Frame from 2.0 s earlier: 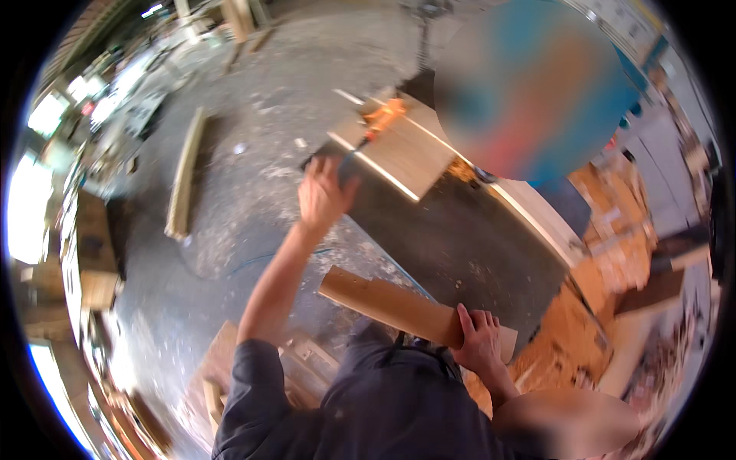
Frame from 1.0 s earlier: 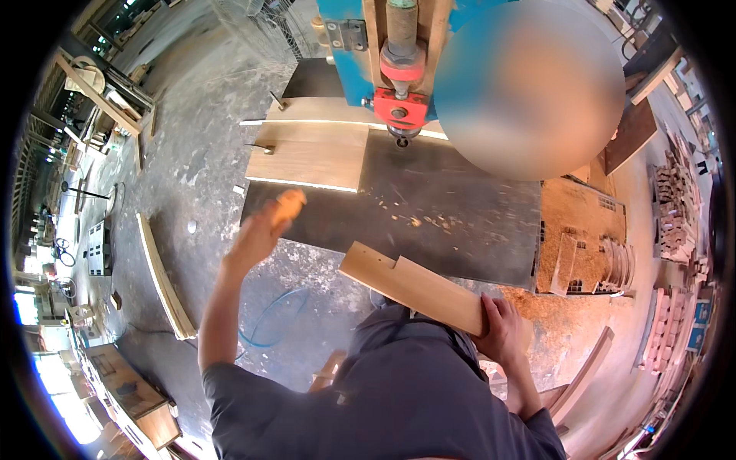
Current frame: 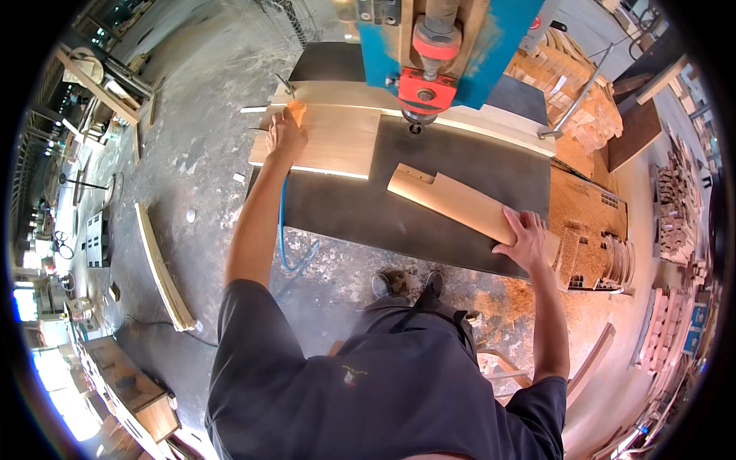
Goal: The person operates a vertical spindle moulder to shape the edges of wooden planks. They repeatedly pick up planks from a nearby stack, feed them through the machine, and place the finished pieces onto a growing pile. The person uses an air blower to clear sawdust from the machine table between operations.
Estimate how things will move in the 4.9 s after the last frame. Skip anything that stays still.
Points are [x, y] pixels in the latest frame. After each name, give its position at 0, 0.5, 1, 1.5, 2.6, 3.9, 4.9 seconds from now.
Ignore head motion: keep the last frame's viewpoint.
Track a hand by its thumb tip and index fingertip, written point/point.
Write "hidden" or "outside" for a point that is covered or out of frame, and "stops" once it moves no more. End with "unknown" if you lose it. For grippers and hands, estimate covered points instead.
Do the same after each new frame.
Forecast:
notched wooden plank: [474, 210] [454, 172] [455, 164] [455, 158] [452, 144] [455, 145] [467, 209]
left hand: [302, 130]/[285, 109] [356, 182]/[349, 161] [378, 171]/[376, 150] [382, 164]/[378, 145] [384, 150]/[381, 131] [382, 144]/[376, 129] [400, 242]/[387, 221]
right hand: [496, 251]/[504, 208] [485, 199]/[483, 168] [479, 187]/[479, 164] [480, 180]/[479, 158] [482, 166]/[480, 143] [475, 162]/[478, 140] [502, 228]/[497, 191]

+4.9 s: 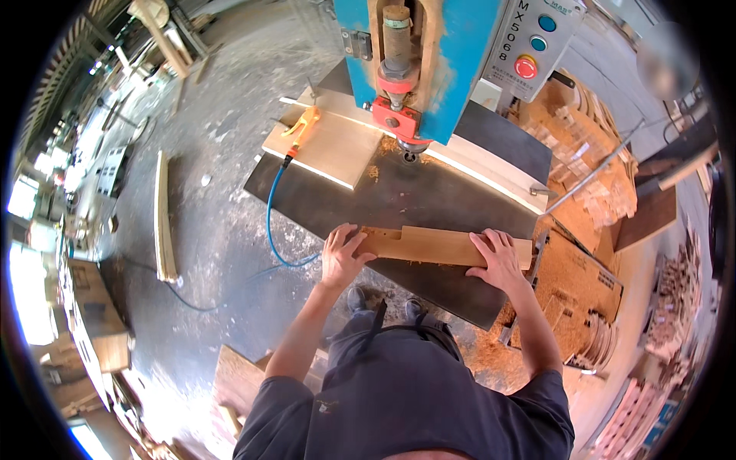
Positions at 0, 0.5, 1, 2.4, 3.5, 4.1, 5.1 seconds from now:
orange air blow gun with blue hose: [305, 123] [305, 123] [305, 123] [282, 253] [327, 144] [320, 152] [299, 163]
notched wooden plank: [439, 246] [413, 291] [275, 440] hidden hidden hidden hidden
notched wooden plank: hidden hidden hidden hidden [289, 443] [227, 419] [422, 325]
left hand: [369, 257]/[363, 235] [401, 292]/[402, 284] [272, 443]/[274, 436] [306, 424]/[304, 423] [285, 445]/[293, 437] [210, 424]/[226, 406] [425, 322]/[433, 308]
right hand: [470, 274]/[473, 237] [449, 305]/[424, 286] [345, 350]/[319, 345] [276, 273]/[273, 249] [321, 151]/[332, 143] [317, 160]/[340, 139] [457, 317]/[447, 310]

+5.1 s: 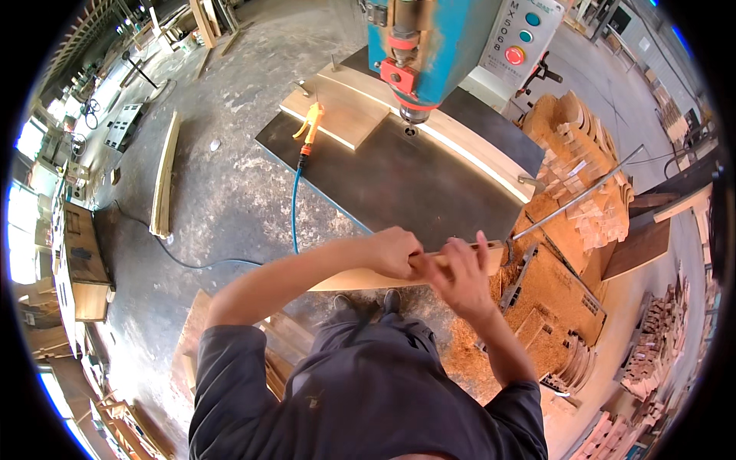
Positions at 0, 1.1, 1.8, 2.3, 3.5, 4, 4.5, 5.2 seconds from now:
notched wooden plank: [403, 273] [444, 192] [453, 188] [455, 186] [452, 182] [452, 181] [453, 183] [444, 232]
left hand: [406, 269]/[415, 259] [376, 156]/[382, 137] [383, 149]/[386, 131] [385, 146]/[389, 128] [387, 141]/[390, 124] [387, 138]/[393, 121] [390, 139]/[392, 122] [371, 189]/[372, 167]
right hand: [437, 272]/[429, 257] [457, 207]/[464, 187] [457, 195]/[466, 176] [460, 194]/[468, 175] [461, 188]/[468, 169] [462, 187]/[470, 165] [464, 186]/[471, 167] [451, 247]/[462, 213]

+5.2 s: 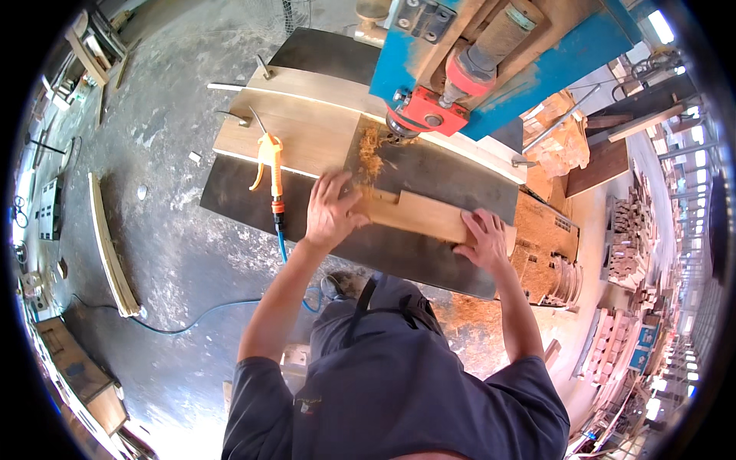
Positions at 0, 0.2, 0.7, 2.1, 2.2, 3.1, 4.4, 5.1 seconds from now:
orange air blow gun with blue hose: [271, 156] [271, 156] [271, 156] [271, 156] [271, 156] [300, 247] [276, 124] [267, 125]
notched wooden plank: [428, 217] [431, 232] [437, 226] outside stops
left hand: [363, 220]/[358, 197] [362, 249]/[355, 223] [392, 306]/[388, 294] [333, 459]/[327, 451] [333, 457]/[331, 449] [311, 256]/[308, 265] [291, 152]/[255, 142] [313, 405]/[304, 415]
right hand: [460, 249]/[464, 215] [465, 257]/[467, 221] [478, 259]/[457, 233] [301, 255]/[293, 234] [289, 224]/[289, 196] [338, 340]/[332, 317] [405, 324]/[397, 308] [395, 336]/[374, 334]

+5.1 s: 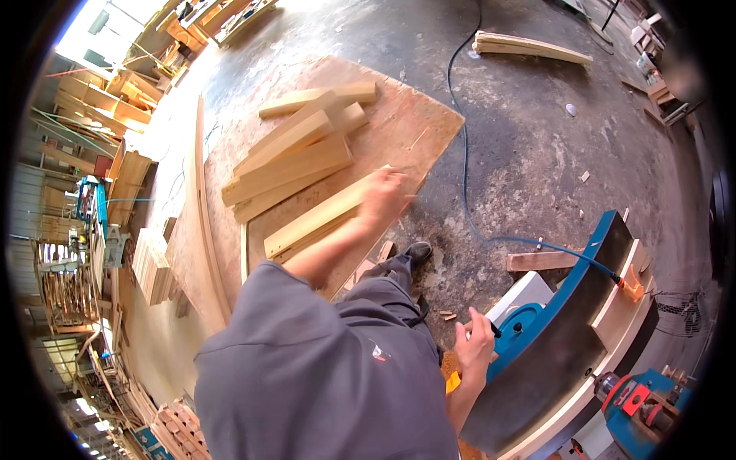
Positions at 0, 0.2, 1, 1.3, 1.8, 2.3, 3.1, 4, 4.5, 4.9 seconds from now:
notched wooden plank: [328, 214] [335, 210] [476, 321] [496, 356] [517, 374] [537, 380] [542, 390] [546, 391] stops
left hand: [414, 200]/[408, 183] [337, 227]/[325, 198] [458, 313]/[477, 314] [508, 356]/[513, 365] [552, 322]/[571, 327] [578, 326]/[598, 334] [581, 342]/[593, 348] [583, 343]/[595, 349] stops
right hand: [460, 326]/[473, 308] [457, 323]/[470, 304] [476, 371]/[495, 366] [489, 396]/[512, 402] [493, 390]/[518, 399] [517, 395]/[536, 403] [526, 402]/[543, 409] [529, 403]/[544, 411] [533, 404]/[547, 411] [536, 405]/[549, 412]

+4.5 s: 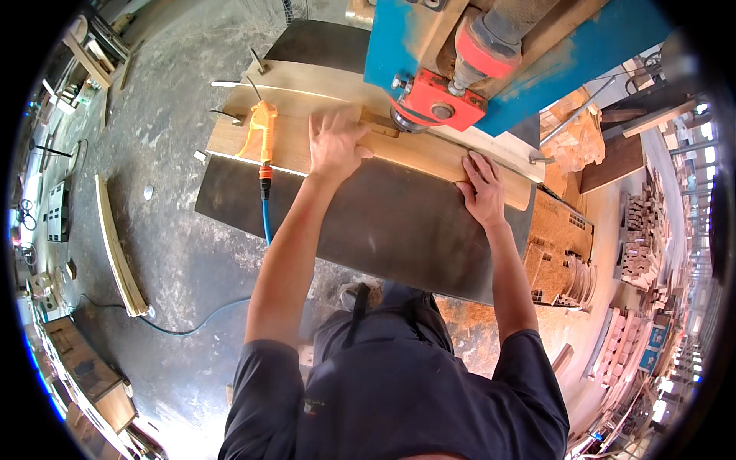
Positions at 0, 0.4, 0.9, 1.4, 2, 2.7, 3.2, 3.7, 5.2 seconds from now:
orange air blow gun with blue hose: [265, 123] [265, 123] [265, 123] [265, 123] [265, 123] [265, 123] [265, 123] [265, 123] [374, 252]
notched wooden plank: [439, 158] [439, 153] [438, 152] [441, 155] [447, 192] [421, 229] [322, 418] outside hidden
notched wooden plank: [345, 429] [345, 429] [345, 429] [345, 429] [345, 429] [345, 429] [345, 429] [345, 429] [305, 402]
left hand: [366, 151]/[368, 131] [367, 149]/[369, 129] [369, 145]/[368, 125] [366, 147]/[363, 126] [369, 188]/[369, 162] [360, 336]/[351, 323] [347, 413]/[331, 415] outside [323, 406]/[300, 394]
right hand: [461, 183]/[466, 159] [462, 178]/[466, 155] [462, 175]/[466, 152] [461, 175]/[465, 154] [467, 212]/[477, 183] [476, 257]/[468, 236] [385, 387]/[363, 382] [377, 360]/[361, 354] [368, 291]/[367, 263]

